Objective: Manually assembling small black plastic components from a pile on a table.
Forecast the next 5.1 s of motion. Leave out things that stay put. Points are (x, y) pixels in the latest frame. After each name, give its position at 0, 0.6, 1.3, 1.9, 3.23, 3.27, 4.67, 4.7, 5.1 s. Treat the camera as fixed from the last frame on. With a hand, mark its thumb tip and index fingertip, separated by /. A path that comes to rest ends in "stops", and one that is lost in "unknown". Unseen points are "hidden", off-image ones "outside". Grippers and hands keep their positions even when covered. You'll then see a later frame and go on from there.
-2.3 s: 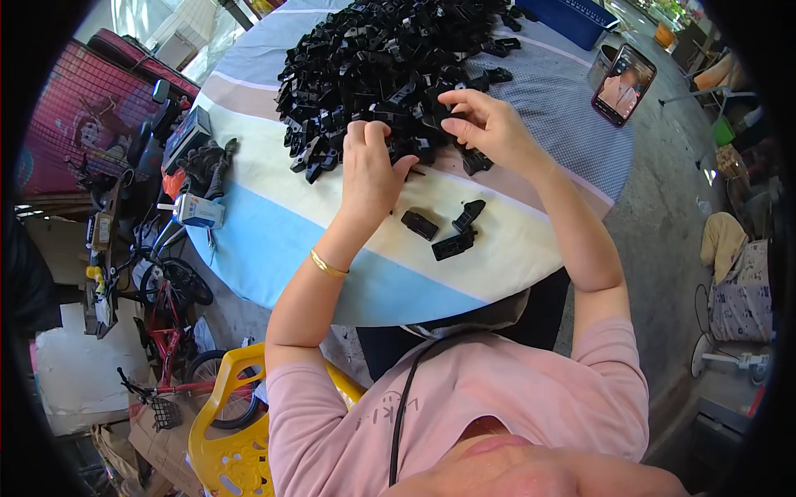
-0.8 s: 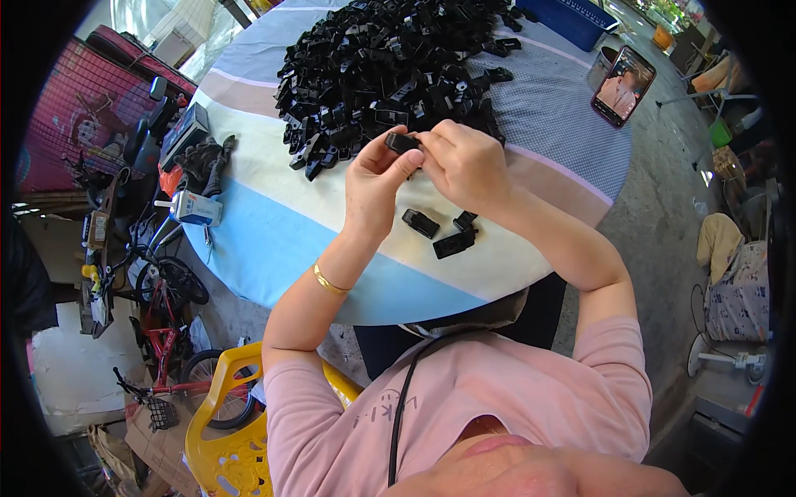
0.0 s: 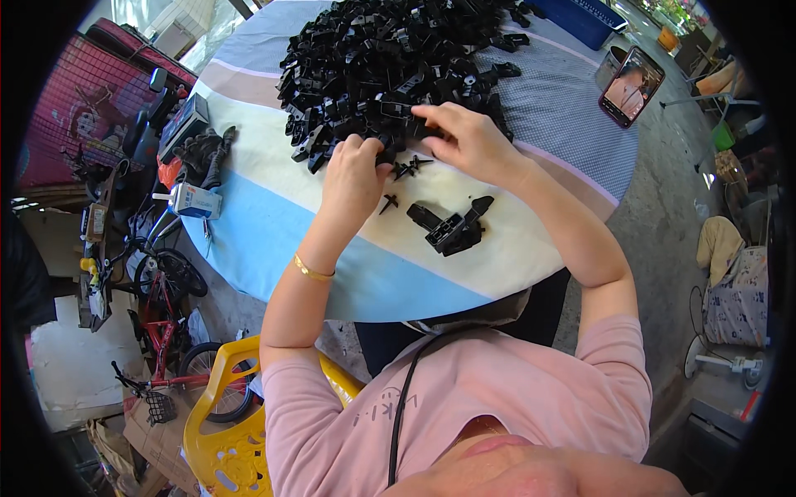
black plastic clip: (384, 155) (408, 141) (398, 144) (456, 246) stops
black plastic clip: hidden hidden hidden hidden (410, 143) (409, 142) (454, 193) stops
bunch of black plastic sprues: (405, 171) (405, 171) (405, 171) (405, 171) (405, 171) (405, 171) (428, 178) (428, 181) (350, 186)
left hand: (383, 168)/(379, 150) (415, 161)/(401, 141) (403, 150)/(398, 124) (385, 145)/(376, 133) (401, 147)/(384, 115) (402, 147)/(383, 114) (430, 172)/(435, 162) (430, 175)/(435, 164) (314, 199)/(315, 192)
right hand: (432, 140)/(418, 114) (430, 143)/(416, 141) (424, 146)/(411, 121) (504, 131)/(502, 107) (429, 139)/(431, 106) (433, 139)/(434, 103) (467, 198)/(458, 177) (466, 201)/(457, 180) (492, 157)/(483, 138)

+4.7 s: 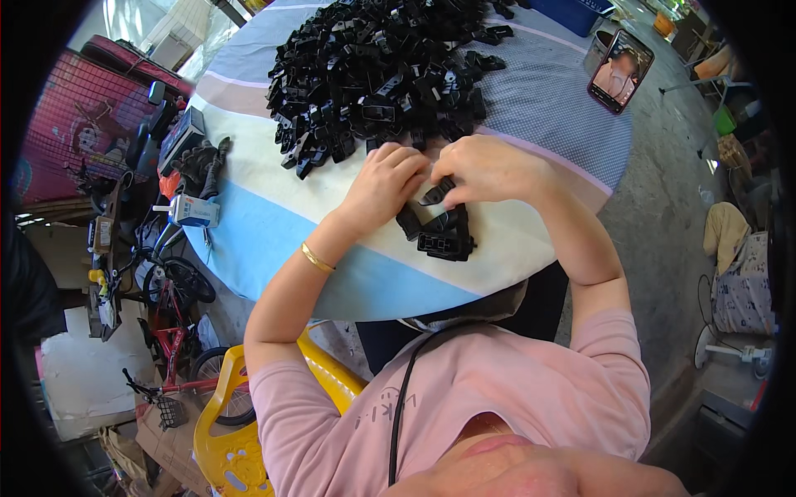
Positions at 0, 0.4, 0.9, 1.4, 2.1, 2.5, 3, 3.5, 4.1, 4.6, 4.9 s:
bunch of black plastic sprues: (408, 180) (331, 190) (257, 205) stops
black plastic clip: hidden (359, 153) (374, 145) (392, 136) (394, 142) (396, 142) (400, 183) (382, 226) stops
black plastic clip cover: hidden (476, 141) (450, 124) (409, 137) (406, 135) (406, 142) hidden hidden hidden hidden hidden
black plastic clip: hidden hidden hidden hidden hidden hidden hidden hidden (409, 143) (393, 138) (389, 145)
left hand: (414, 174)/(418, 163) (305, 203)/(306, 197) (370, 156)/(355, 149) (395, 144)/(400, 123) (402, 159)/(398, 137) (402, 153)/(394, 128) (410, 192)/(409, 177) (396, 152)/(395, 132) (390, 141)/(395, 120) (386, 140)/(372, 115) (385, 144)/(374, 116)
right hand: (450, 198)/(441, 177) (476, 153)/(467, 134) (453, 135)/(447, 120) (413, 147)/(399, 118) (417, 144)/(410, 122) (408, 153)/(401, 119) (456, 91)/(454, 70) (462, 97)/(459, 82) (419, 141)/(399, 118) (411, 146)/(401, 129) (397, 160)/(392, 128)

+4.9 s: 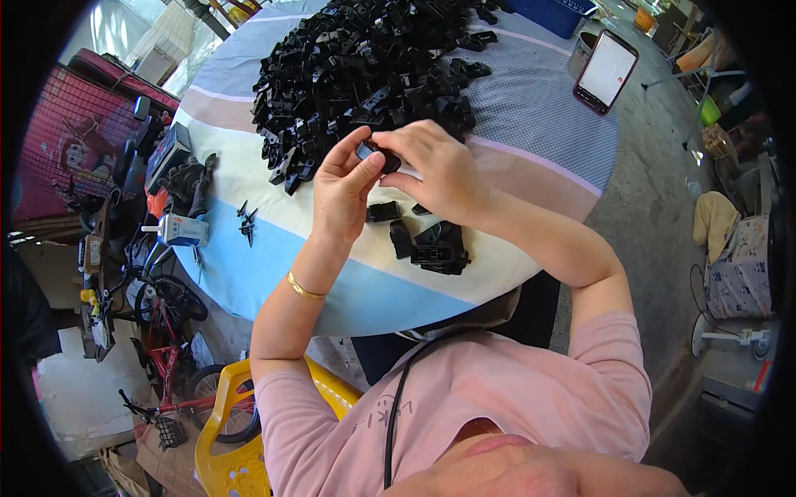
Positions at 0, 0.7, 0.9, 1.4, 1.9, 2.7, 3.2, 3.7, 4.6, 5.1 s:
black plastic clip: (378, 157) (408, 218) (408, 218) (408, 218) (408, 218) (408, 218) hidden hidden hidden hidden
black plastic clip: hidden (404, 150) (400, 153) (381, 143) (381, 138) (380, 145) (421, 206) stops
black plastic clip cover: hidden (422, 110) (430, 95) (398, 126) (390, 134) hidden hidden hidden hidden hidden
black plastic clip: hidden hidden hidden (490, 143) (490, 143) (490, 143) (492, 142) (368, 135) (370, 133) (365, 148)
left hand: (373, 156)/(362, 128) (414, 158)/(394, 140) (400, 164)/(390, 141) (387, 157)/(382, 136) (376, 148)/(368, 126) (387, 147)/(378, 124) (411, 185)/(392, 167) (336, 173)/(329, 152) (372, 153)/(369, 129) (384, 158)/(368, 125)
right hand: (387, 172)/(381, 140) (413, 116)/(423, 103) (419, 108)/(434, 103) (400, 140)/(386, 112) (393, 152)/(392, 131) (394, 160)/(394, 136) (491, 153)/(502, 136) (394, 145)/(381, 124) (395, 147)/(385, 119) (392, 159)/(383, 138)

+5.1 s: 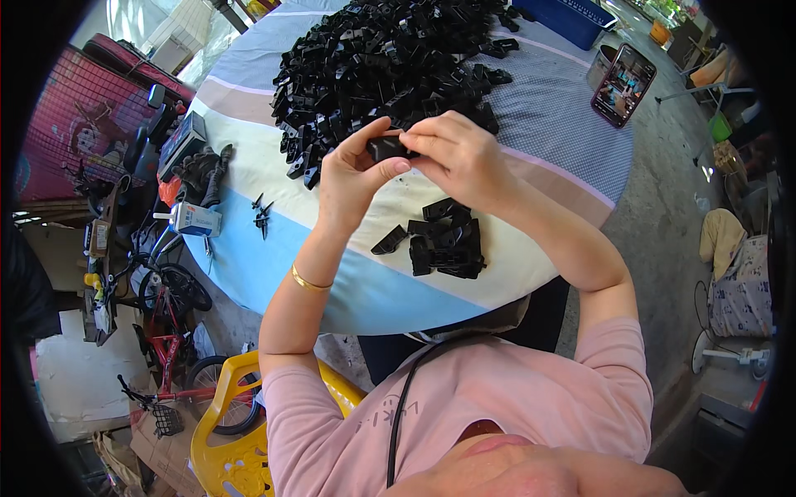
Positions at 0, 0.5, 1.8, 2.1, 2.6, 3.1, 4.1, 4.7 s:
black plastic clip: (389, 148) (421, 195) (421, 207) (421, 207) hidden hidden hidden hidden
black plastic clip: hidden hidden (401, 151) (390, 148) (433, 211) hidden hidden hidden
black plastic clip: hidden hidden hidden hidden hidden (429, 121) (398, 128) (435, 200)
left hand: (405, 159)/(391, 126) (425, 189)/(421, 179) (417, 167)/(402, 135) (394, 151)/(392, 127) (455, 185)/(446, 171) (413, 133)/(416, 119) (391, 127)/(392, 110) (456, 154)/(436, 146)
right hand: (414, 160)/(406, 139) (484, 124)/(487, 98) (424, 150)/(423, 144) (426, 130)/(419, 117) (474, 112)/(475, 102) (444, 100)/(436, 96) (449, 97)/(442, 89) (486, 141)/(475, 122)

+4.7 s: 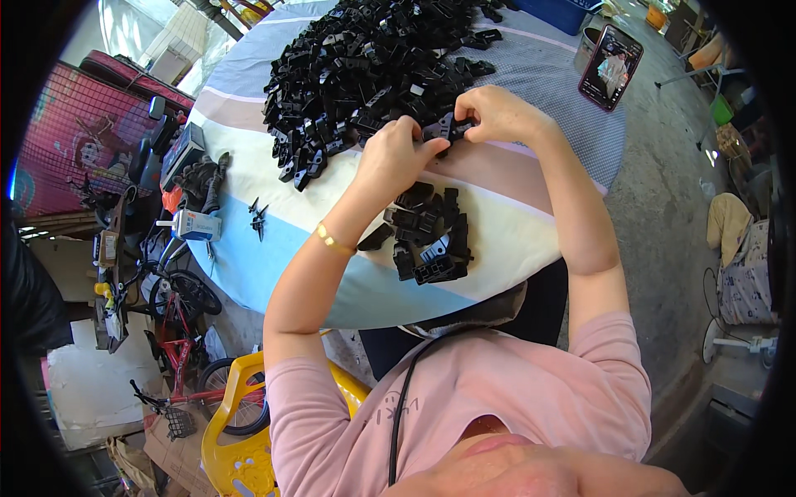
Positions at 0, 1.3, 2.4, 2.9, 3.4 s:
black plastic clip: (448, 129) (395, 127) (375, 217) stops
black plastic clip: hidden hidden (362, 143) (384, 123) (389, 126)
left hand: (439, 149)/(420, 142) (392, 145)/(389, 119) (374, 158)/(373, 147) (392, 138)/(382, 127) (393, 138)/(389, 119)
right hand: (470, 134)/(458, 116) (412, 135)/(400, 111) (441, 135)/(440, 122) (412, 125)/(394, 104) (410, 127)/(393, 118)

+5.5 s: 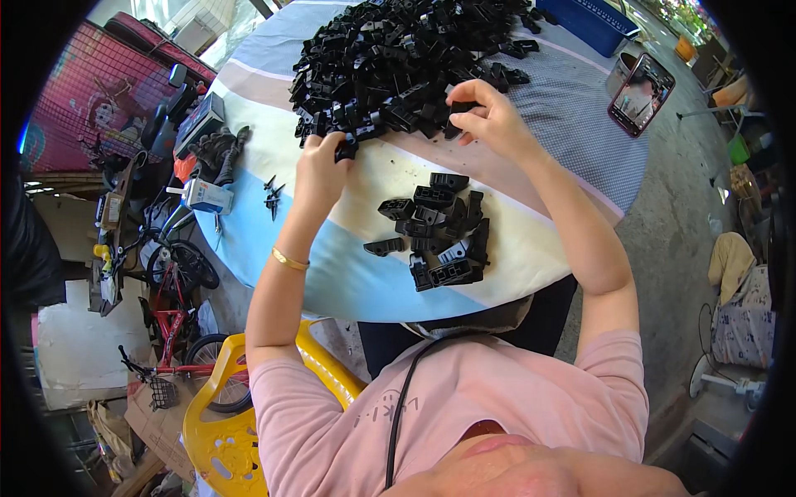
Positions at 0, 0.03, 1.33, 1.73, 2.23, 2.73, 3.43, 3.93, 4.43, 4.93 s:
black plastic clip: (345, 149) (351, 148) (408, 126) (409, 135) (423, 187) stops
black plastic clip cover: (464, 108) (459, 110) (421, 120) (422, 138) hidden hidden hidden hidden hidden hidden
black plastic clip: hidden hidden hidden hidden hidden (409, 130) (413, 137) (402, 141) (425, 174) (425, 174)
black plastic clip cover: hidden hidden hidden hidden hidden hidden hidden hidden (429, 124) (470, 117)
left hand: (347, 161)/(340, 137) (351, 159)/(345, 135) (409, 142)/(406, 119) (417, 141)/(412, 120) (434, 196)/(433, 170) (403, 144)/(404, 122) (406, 151)/(411, 128) (409, 144)/(403, 118) (409, 140)/(416, 121) (406, 145)/(402, 124)
right hand: (450, 113)/(443, 95) (449, 114)/(442, 98) (425, 144)/(426, 122) (426, 148)/(428, 126) (432, 132)/(433, 108) (429, 153)/(432, 122) (430, 145)/(415, 117) (418, 146)/(415, 123) (438, 129)/(427, 110) (462, 125)/(460, 104)

